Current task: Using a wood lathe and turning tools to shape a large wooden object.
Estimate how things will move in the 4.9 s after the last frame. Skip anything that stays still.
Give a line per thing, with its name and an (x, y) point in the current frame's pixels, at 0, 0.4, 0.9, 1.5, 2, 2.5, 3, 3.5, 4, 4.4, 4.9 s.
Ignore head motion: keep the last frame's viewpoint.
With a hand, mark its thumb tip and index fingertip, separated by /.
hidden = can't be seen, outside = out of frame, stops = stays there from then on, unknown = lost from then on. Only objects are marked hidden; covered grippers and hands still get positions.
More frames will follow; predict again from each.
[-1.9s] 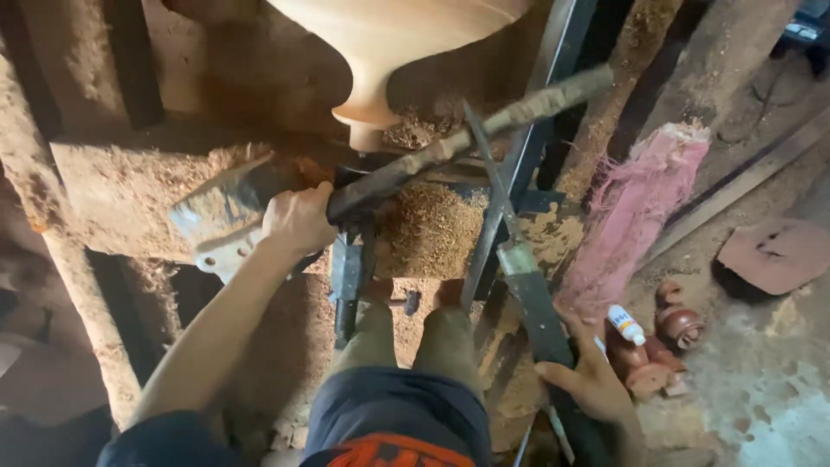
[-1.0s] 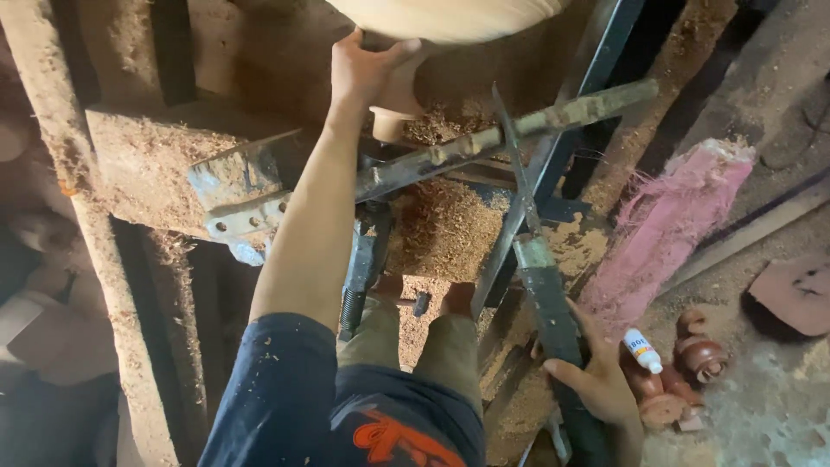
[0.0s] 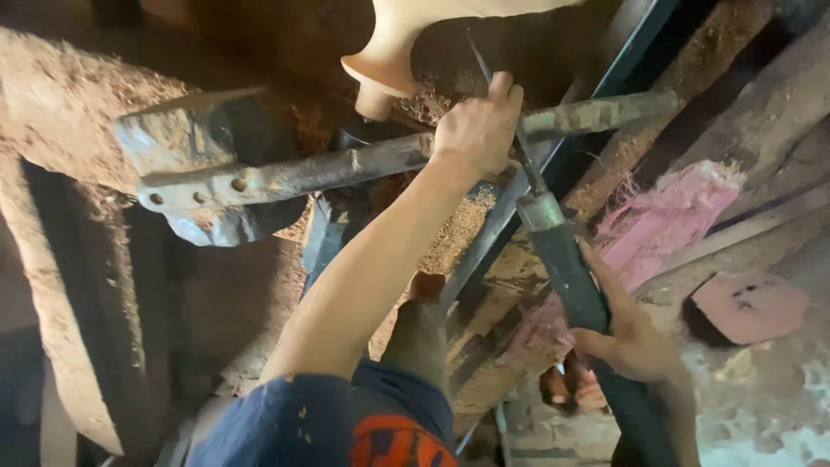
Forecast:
long black-handled turning chisel: (552, 241) (556, 233) (540, 237) (515, 249) (517, 284) (522, 291) (493, 281) (492, 261) (480, 239) (488, 238) (501, 238)
metal tool rest bar with holes: (409, 153) (409, 153) (409, 153) (409, 153) (429, 143) (418, 141) (387, 137) stops
left hand: (497, 133)/(508, 103) (494, 138)/(507, 96) (489, 148)/(509, 97) (485, 156)/(517, 102) (359, 181)/(316, 152) (339, 183)/(293, 156) (423, 166)/(470, 146) (471, 158)/(521, 99) (465, 145)/(502, 101) (467, 136)/(498, 96) (467, 136)/(495, 97)
right hand: (576, 343)/(586, 253) (582, 327)/(591, 238) (553, 331)/(571, 249) (514, 347)/(541, 270) (531, 368)/(544, 319) (521, 384)/(528, 323) (498, 368)/(493, 335) (499, 343)/(500, 301) (445, 330)/(490, 270) (463, 329)/(503, 266) (485, 331)/(523, 263)

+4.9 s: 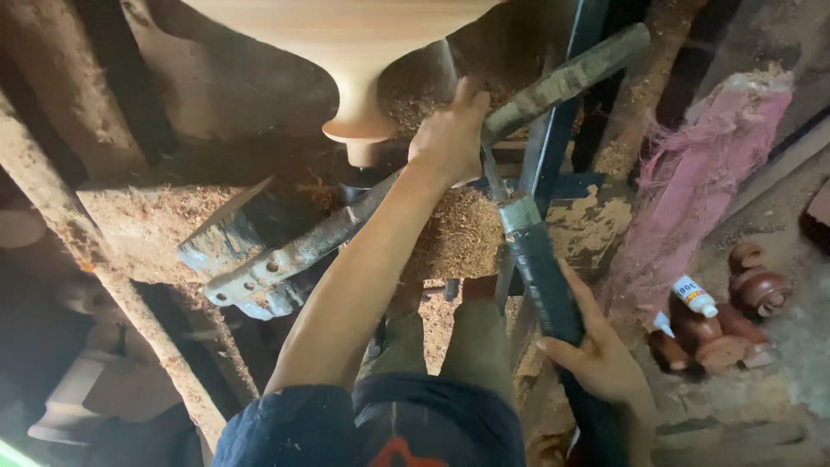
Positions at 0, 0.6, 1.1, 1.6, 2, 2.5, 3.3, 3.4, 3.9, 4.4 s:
long black-handled turning chisel: (529, 243) (521, 242) (516, 244) (526, 241) (538, 234) (541, 232) (515, 247) (513, 248) (520, 243) (539, 233)
right hand: (543, 342)/(561, 260) (530, 347)/(557, 276) (515, 345)/(543, 268) (537, 345)/(556, 266) (557, 331)/(572, 247) (558, 334)/(575, 249) (512, 346)/(541, 271) (511, 346)/(540, 270) (526, 346)/(553, 268) (558, 337)/(572, 256)

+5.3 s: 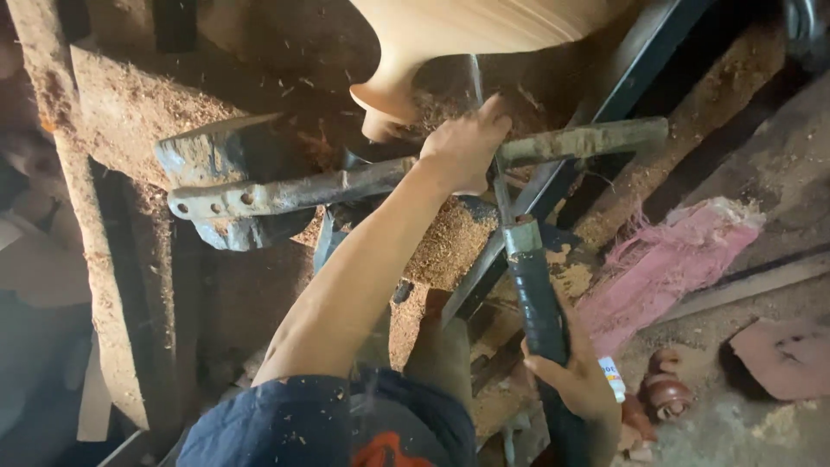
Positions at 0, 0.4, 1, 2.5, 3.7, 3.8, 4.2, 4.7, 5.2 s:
long black-handled turning chisel: (528, 262) (527, 263) (525, 267) (498, 273) (482, 268) (484, 270) (496, 267) (511, 266) (528, 264)
left hand: (469, 178)/(497, 130) (472, 181)/(504, 122) (476, 184)/(504, 126) (475, 177)/(507, 134) (464, 168)/(499, 133) (464, 169)/(500, 130) (469, 164)/(506, 119) (479, 160)/(494, 129) (469, 172)/(496, 124)
right hand: (530, 363)/(551, 290) (530, 367)/(555, 295) (516, 370)/(543, 295) (472, 372)/(515, 304) (448, 367)/(498, 302) (452, 367)/(501, 301) (475, 366)/(514, 298) (502, 366)/(530, 294) (532, 364)/(553, 295)

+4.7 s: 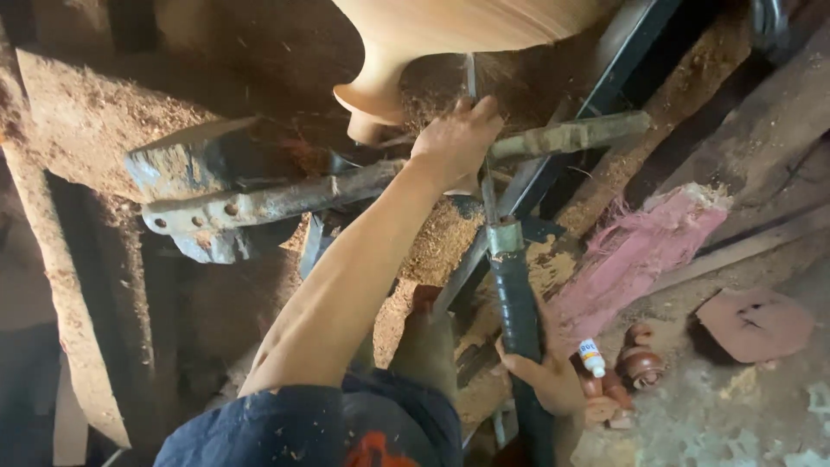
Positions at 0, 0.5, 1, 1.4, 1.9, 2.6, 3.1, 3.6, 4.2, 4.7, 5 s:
long black-handled turning chisel: (510, 265) (525, 261) (540, 258) (515, 259) (483, 264) (507, 253) (520, 250) (510, 247) (490, 253) (482, 256) (491, 254)
left hand: (473, 161)/(487, 129) (464, 173)/(489, 124) (474, 181)/(489, 132) (466, 179)/(479, 126) (446, 170)/(481, 117) (453, 163)/(479, 102) (465, 162)/(473, 113) (468, 145)/(477, 109) (453, 157)/(479, 116) stops
right hand: (507, 362)/(528, 290) (534, 357)/(548, 289) (558, 354)/(568, 277) (520, 361)/(541, 285) (470, 361)/(503, 286) (510, 348)/(529, 281) (532, 349)/(545, 271) (512, 348)/(532, 277) (476, 352)/(511, 283) (465, 352)/(502, 282) (480, 352)/(511, 282)

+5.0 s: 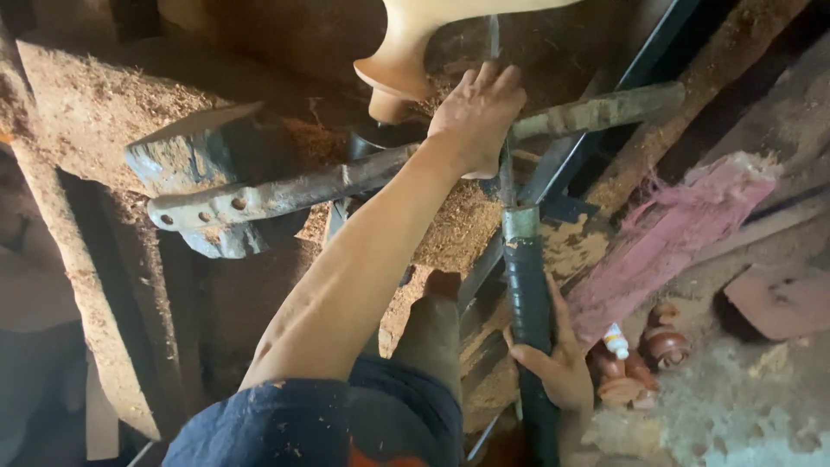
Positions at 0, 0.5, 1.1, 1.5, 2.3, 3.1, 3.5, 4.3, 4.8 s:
long black-handled turning chisel: (524, 250) (531, 244) (549, 239) (558, 232) (583, 217) (577, 222) (567, 229) (564, 231) (576, 220)
left hand: (480, 148)/(509, 103) (486, 138)/(511, 87) (483, 160)/(499, 97) (486, 155)/(495, 101) (505, 159)/(499, 103) (501, 152)/(500, 102) (490, 153)/(500, 103) (493, 155)/(502, 103) (499, 152)/(497, 103)
right hand: (515, 353)/(545, 279) (535, 346)/(553, 268) (565, 335)/(575, 257) (584, 329)/(590, 253) (618, 315)/(615, 231) (610, 321)/(608, 237) (595, 324)/(599, 248) (585, 328)/(589, 251) (610, 319)/(615, 236)

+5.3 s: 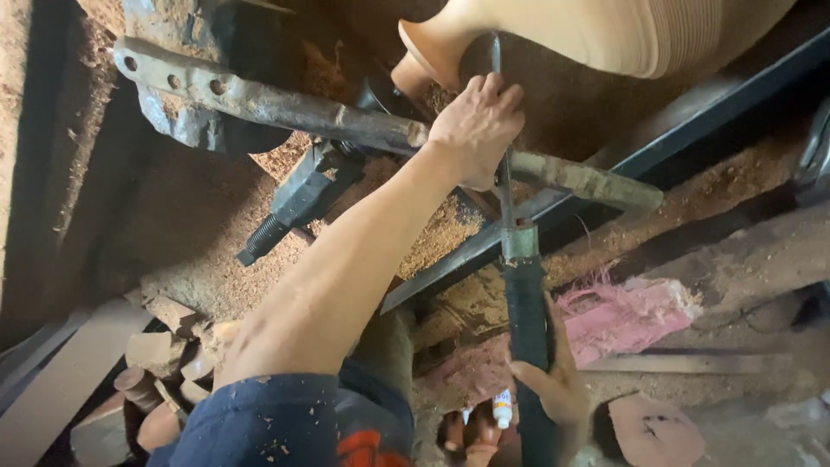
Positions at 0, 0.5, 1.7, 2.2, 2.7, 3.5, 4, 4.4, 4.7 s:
long black-handled turning chisel: (523, 269) (532, 265) (525, 266) (512, 270) (476, 341) (452, 295) (461, 278) (474, 241) (478, 238)
metal tool rest bar with holes: (393, 134) (393, 134) (393, 134) (393, 134) (393, 134) (370, 96) (368, 94) (359, 90) (359, 90)
left hand: (475, 173)/(491, 128) (484, 177)/(495, 130) (485, 174)/(498, 130) (483, 177)/(500, 133) (485, 53)/outside (444, 133)/(510, 94) (472, 168)/(542, 150) (482, 162)/(527, 126) (489, 158)/(527, 123)
right hand: (517, 370)/(544, 299) (531, 368)/(558, 296) (522, 368)/(549, 298) (495, 369)/(529, 300) (440, 437)/(480, 386) (395, 373)/(449, 332) (403, 356)/(464, 305) (413, 318)/(476, 276) (416, 318)/(476, 275)

